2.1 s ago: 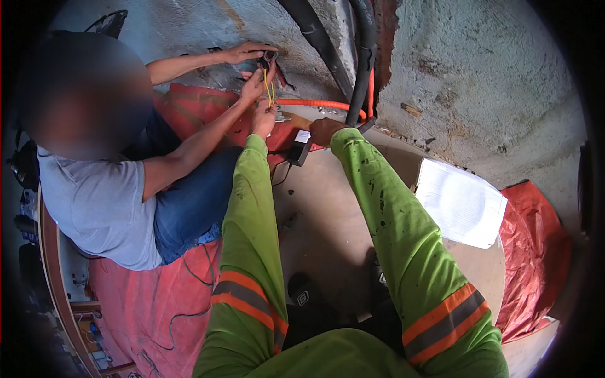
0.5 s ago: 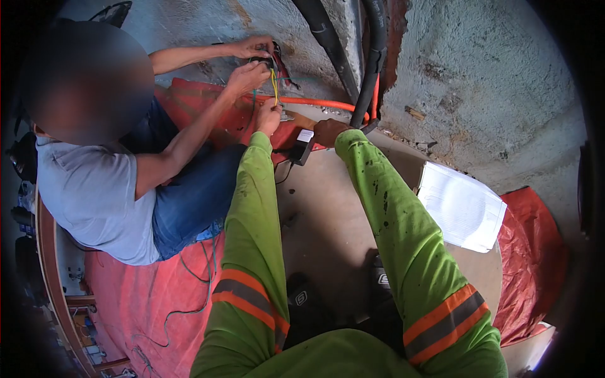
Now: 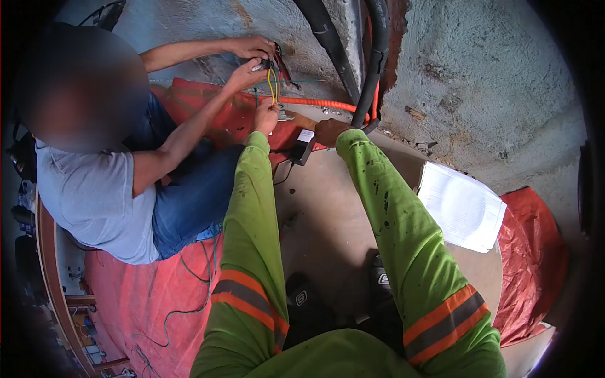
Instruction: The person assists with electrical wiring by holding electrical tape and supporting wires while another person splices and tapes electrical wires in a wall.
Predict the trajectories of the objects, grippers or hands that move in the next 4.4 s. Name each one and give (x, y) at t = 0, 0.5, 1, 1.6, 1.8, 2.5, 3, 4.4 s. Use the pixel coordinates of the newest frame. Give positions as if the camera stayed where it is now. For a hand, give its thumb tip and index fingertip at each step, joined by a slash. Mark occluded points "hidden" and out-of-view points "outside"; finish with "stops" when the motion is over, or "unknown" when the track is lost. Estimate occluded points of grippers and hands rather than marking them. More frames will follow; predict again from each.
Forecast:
electrical outlet with yellow wires: (279, 114) (279, 115) (283, 114) (282, 115) (283, 115) (267, 113) (265, 109) (265, 109)
left hand: (277, 104)/(278, 101) (277, 105)/(277, 103) (283, 103)/(283, 102) (278, 105)/(279, 102) (279, 106)/(281, 103) (278, 114)/(274, 107) (314, 296)/(339, 264) (281, 281)/(285, 250)
right hand: (316, 137)/(320, 135) (315, 137)/(319, 135) (314, 138)/(318, 135) (314, 138)/(319, 137) (316, 137)/(319, 139) (318, 142)/(319, 141) (314, 154)/(318, 154) (319, 154)/(326, 153)

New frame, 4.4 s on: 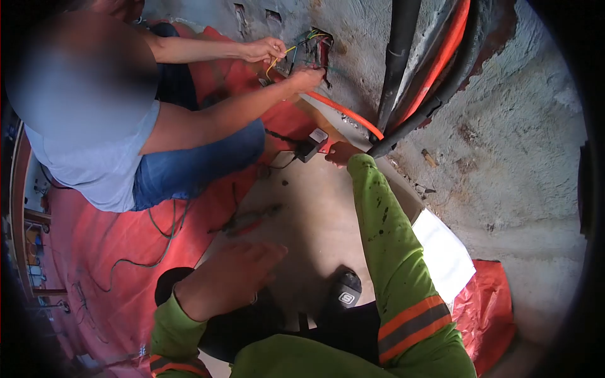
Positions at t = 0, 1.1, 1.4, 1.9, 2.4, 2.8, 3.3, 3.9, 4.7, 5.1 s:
left hand: (267, 281)/(281, 252) (268, 283)/(283, 254) (268, 283)/(285, 253) (268, 283)/(284, 253) (269, 284)/(284, 254) (268, 283)/(285, 254) (267, 283)/(284, 253) (266, 283)/(284, 254) (269, 284)/(284, 256) (260, 287)/(272, 271)
right hand: (327, 159)/(334, 160) (325, 157)/(332, 164) (326, 156)/(331, 162) (330, 159)/(325, 155) (330, 158)/(328, 153) (331, 160)/(326, 155) (330, 163)/(331, 162) (329, 160)/(332, 165) (330, 164)/(335, 169) (326, 174)/(333, 172)

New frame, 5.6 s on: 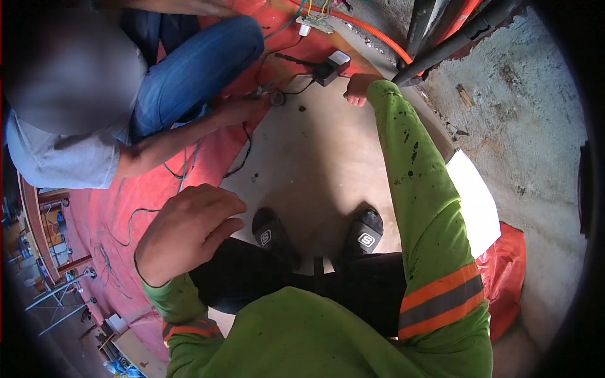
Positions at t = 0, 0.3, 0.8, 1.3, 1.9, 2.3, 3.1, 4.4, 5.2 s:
left hand: (235, 225)/(238, 210) (235, 225)/(242, 207) (241, 228)/(246, 209) (243, 223)/(252, 203) (248, 222)/(257, 201) stops
right hand: (362, 106)/(358, 98) (365, 104)/(357, 95) (346, 95)/(355, 102) (348, 93)/(354, 101) (353, 107)/(351, 105) (343, 95)/(350, 97) (346, 91)/(349, 87) (349, 94)/(350, 89) (342, 80)/(343, 76)

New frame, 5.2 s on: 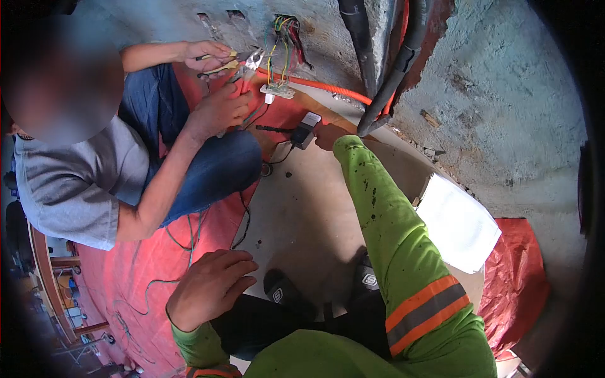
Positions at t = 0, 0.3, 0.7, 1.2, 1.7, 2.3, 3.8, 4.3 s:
right hand: (317, 141)/(317, 136) (317, 141)/(319, 137) (316, 142)/(319, 140) (317, 140)/(319, 136) (317, 144)/(321, 134) (316, 141)/(318, 136) (300, 151)/(299, 146) (300, 148)/(300, 142)

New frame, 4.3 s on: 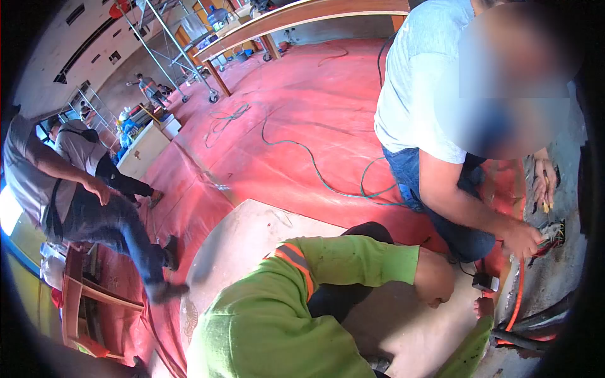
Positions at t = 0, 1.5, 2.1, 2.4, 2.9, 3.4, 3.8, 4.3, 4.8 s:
left hand: (432, 307)/(430, 298) (427, 310)/(427, 301) (424, 314)/(434, 308) stops
right hand: (477, 285)/(479, 282) (474, 291)/(477, 288) (481, 301)/(484, 297) (482, 301)/(486, 296) (481, 306)/(481, 305) (481, 303)/(480, 304) (479, 308)/(480, 307) (479, 307)/(480, 305) (477, 311)/(477, 309)

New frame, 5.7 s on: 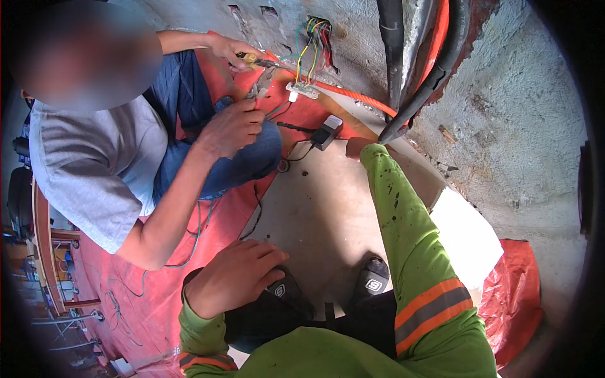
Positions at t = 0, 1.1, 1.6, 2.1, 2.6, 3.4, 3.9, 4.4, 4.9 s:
right hand: (350, 151)/(350, 148) (352, 151)/(352, 149) (351, 152)/(350, 149) (350, 151)/(350, 148) (357, 157)/(357, 157) (351, 156)/(351, 157) (350, 157)/(352, 159) (349, 165)/(353, 167) (349, 161)/(353, 162)

